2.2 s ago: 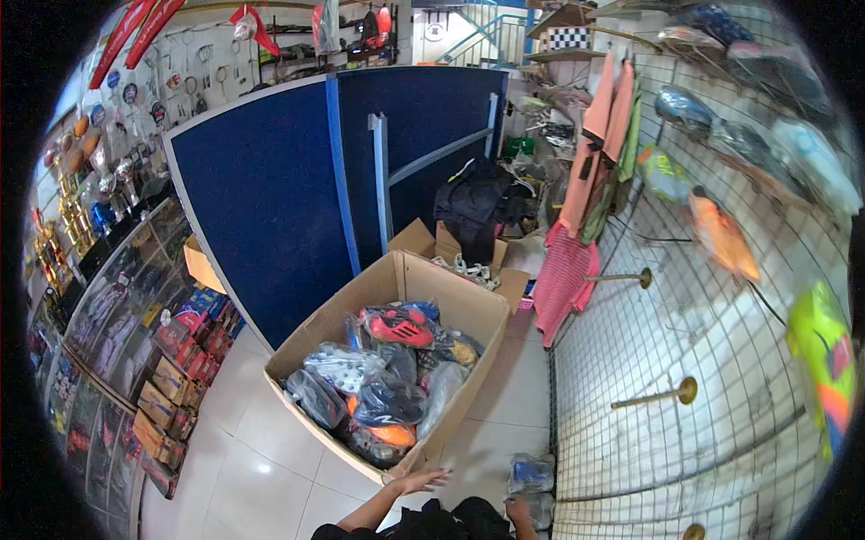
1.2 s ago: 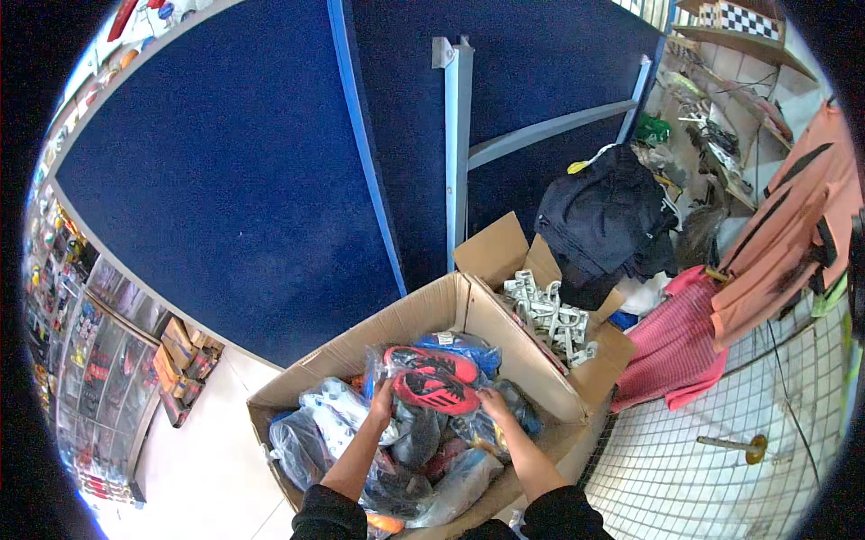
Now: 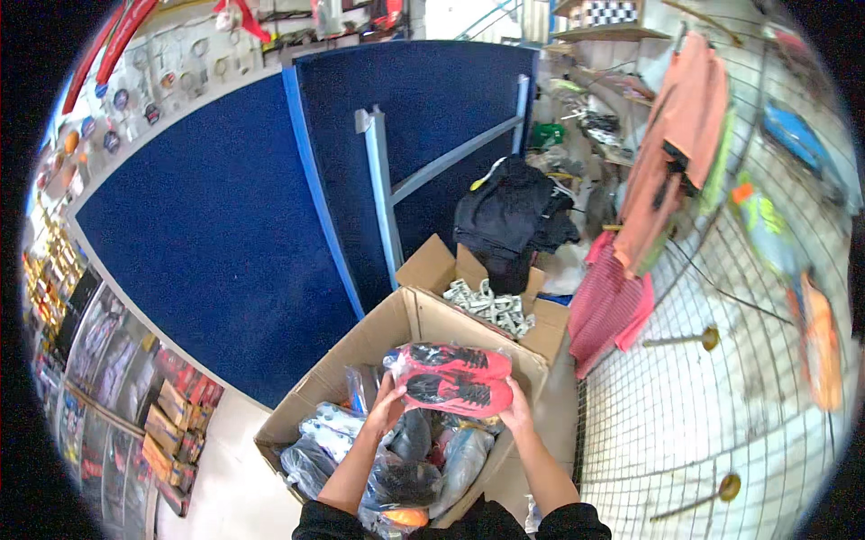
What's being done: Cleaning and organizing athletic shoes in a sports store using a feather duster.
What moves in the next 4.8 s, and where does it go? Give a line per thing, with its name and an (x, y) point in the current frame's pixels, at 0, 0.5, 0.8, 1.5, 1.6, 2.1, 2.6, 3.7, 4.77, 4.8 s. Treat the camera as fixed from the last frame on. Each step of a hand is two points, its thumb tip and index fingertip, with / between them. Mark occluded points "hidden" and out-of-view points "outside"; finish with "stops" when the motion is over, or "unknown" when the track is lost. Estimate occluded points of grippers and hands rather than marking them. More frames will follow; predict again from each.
bagged pair of pink and black soccer shoes: (451, 378) (535, 447) (594, 510) hidden hidden hidden hidden hidden hidden hidden
left hand: (403, 390)/(398, 366) (452, 403)/(490, 407) (520, 452)/(550, 453) outside outside outside outside outside outside outside
right hand: (508, 378)/(497, 375) (600, 438)/(597, 419) (658, 495)/(655, 475) unknown

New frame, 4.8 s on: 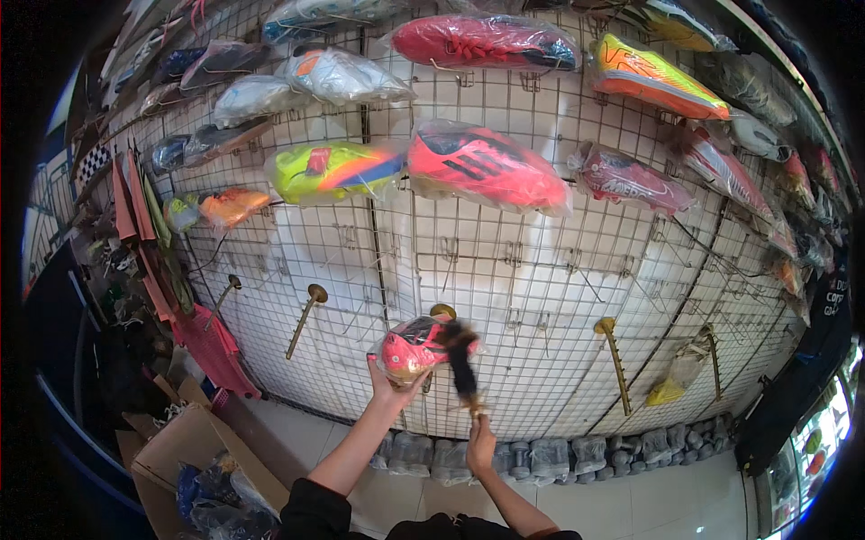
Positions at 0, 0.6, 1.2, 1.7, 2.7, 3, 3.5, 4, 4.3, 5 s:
bagged pair of pink and black soccer shoes: (423, 348) (446, 358) (445, 367) (427, 365) (411, 347) (410, 348) (421, 346) stops
black feather duster: (466, 381) (503, 337) (504, 332) (502, 338) (466, 319) (468, 324) (418, 359) (447, 348) (491, 354) (493, 378)
left hand: (365, 352)/(400, 345) (381, 357)/(414, 357) (377, 370)/(384, 364) (381, 371)/(392, 367) (393, 377)/(373, 353) (388, 373)/(361, 348) (398, 378)/(377, 345) (401, 373)/(384, 350) stops
right hand: (473, 422)/(473, 418) (510, 375)/(471, 368) (504, 359)/(475, 348) (476, 333)/(447, 335) (452, 341)/(440, 339) (461, 352)/(451, 353) (445, 402)/(448, 388) (467, 391)/(472, 377) (500, 387)/(504, 382) (494, 417)/(501, 407)

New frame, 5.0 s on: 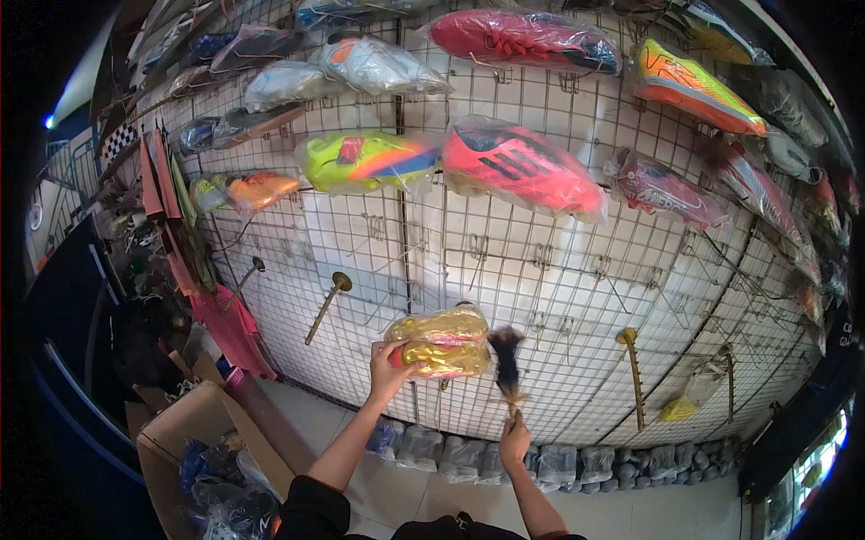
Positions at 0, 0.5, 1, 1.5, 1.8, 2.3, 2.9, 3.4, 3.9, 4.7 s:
bagged pair of pink and black soccer shoes: (438, 343) (438, 344) (438, 340) (443, 341) (439, 343) (436, 344) (439, 350) (453, 347) (427, 325) (316, 272)
black feather duster: (510, 381) (469, 370) (477, 368) (554, 261) (555, 276) stops
left hand: (424, 366)/(406, 342) (431, 370)/(412, 348) (431, 366)/(411, 346) (435, 365)/(416, 343) (433, 369)/(414, 346) (429, 372)/(411, 349) (429, 389)/(421, 363) (405, 405)/(416, 399) (363, 366)/(341, 340) (256, 311)/(268, 288)
right hand: (507, 420)/(515, 410) (488, 413)/(495, 396) (517, 413)/(520, 395) (597, 280)/(600, 267) (592, 288)/(592, 278) (546, 310)/(552, 306) (502, 344)/(475, 357) (513, 348)/(469, 335) (493, 359)/(466, 320) (343, 327)/(350, 294)

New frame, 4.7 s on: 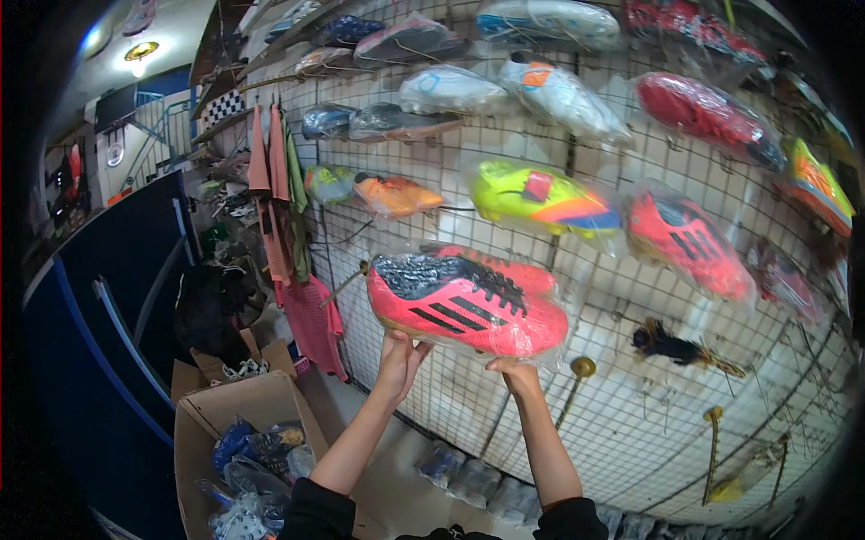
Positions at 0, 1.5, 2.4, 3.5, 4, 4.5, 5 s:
bagged pair of pink and black soccer shoes: (468, 304) (342, 239) stops
left hand: (394, 332)/(406, 307) (315, 245)/(321, 237) (318, 244)/(323, 240) (313, 249)/(328, 254) (299, 284)/(312, 287) (281, 390)/(289, 387) (264, 494)/(271, 494)
right hand: (482, 366)/(493, 332) (367, 247)/(371, 242) (356, 261)/(367, 259) (357, 270)/(359, 273) (361, 298)/(367, 302) (343, 369)/(340, 378) (288, 434)/(289, 440)

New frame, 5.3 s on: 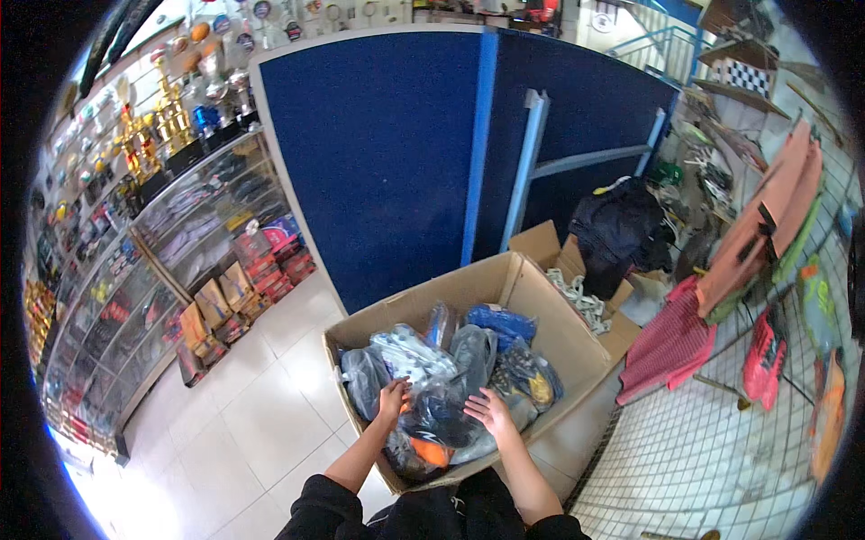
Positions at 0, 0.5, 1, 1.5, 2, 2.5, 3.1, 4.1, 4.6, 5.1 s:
bagged pair of white and blue soccer shoes: (412, 358) (412, 358) (412, 362) (415, 352) (430, 315) (498, 334) (617, 453) outside hidden hidden
left hand: (403, 384)/(409, 378) (408, 389)/(405, 377) (416, 405)/(410, 389) (398, 387)/(402, 384) (393, 317)/(432, 310) (450, 313)/(487, 307) (578, 406)/(607, 412) outside outside outside
right hand: (486, 388)/(481, 388) (463, 376)/(460, 378) (442, 375)/(446, 381) (446, 358)/(454, 353) (474, 360)/(480, 337) (522, 426)/(539, 411) (617, 521)/(610, 490) outside unknown

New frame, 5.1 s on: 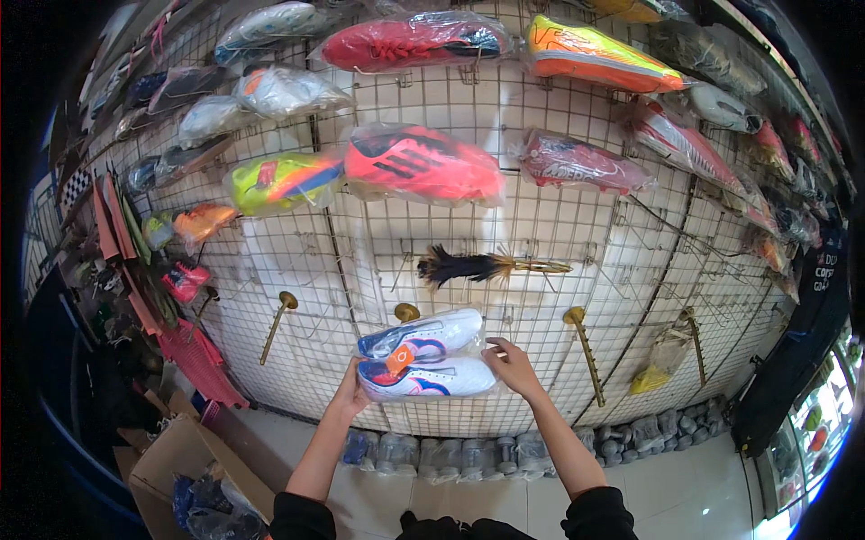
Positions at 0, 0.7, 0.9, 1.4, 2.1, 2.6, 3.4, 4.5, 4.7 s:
black feather duster: (489, 266) (492, 260) (468, 308) (396, 370) (461, 337) (395, 374) (450, 374) (450, 343) (449, 334)
bagged pair of white and blue soccer shoes: (424, 358) (398, 351) (391, 365) (396, 354) (394, 360) (395, 359) (392, 360) (402, 360) (399, 363)
left hand: (364, 356)/(384, 359) (344, 351)/(361, 354) (348, 369)/(348, 364) (353, 374)/(350, 364) (362, 379)/(344, 361) (356, 379)/(341, 367) (356, 365)/(350, 364) (373, 397)/(348, 369) (370, 412)/(345, 363)
right hand: (488, 352)/(488, 342) (533, 271)/(531, 264) (513, 306)/(506, 293) (437, 394)/(437, 376) (474, 352)/(480, 354) (434, 400)/(438, 391) (460, 416)/(463, 409) (438, 366)/(429, 377) (435, 363)/(431, 372)

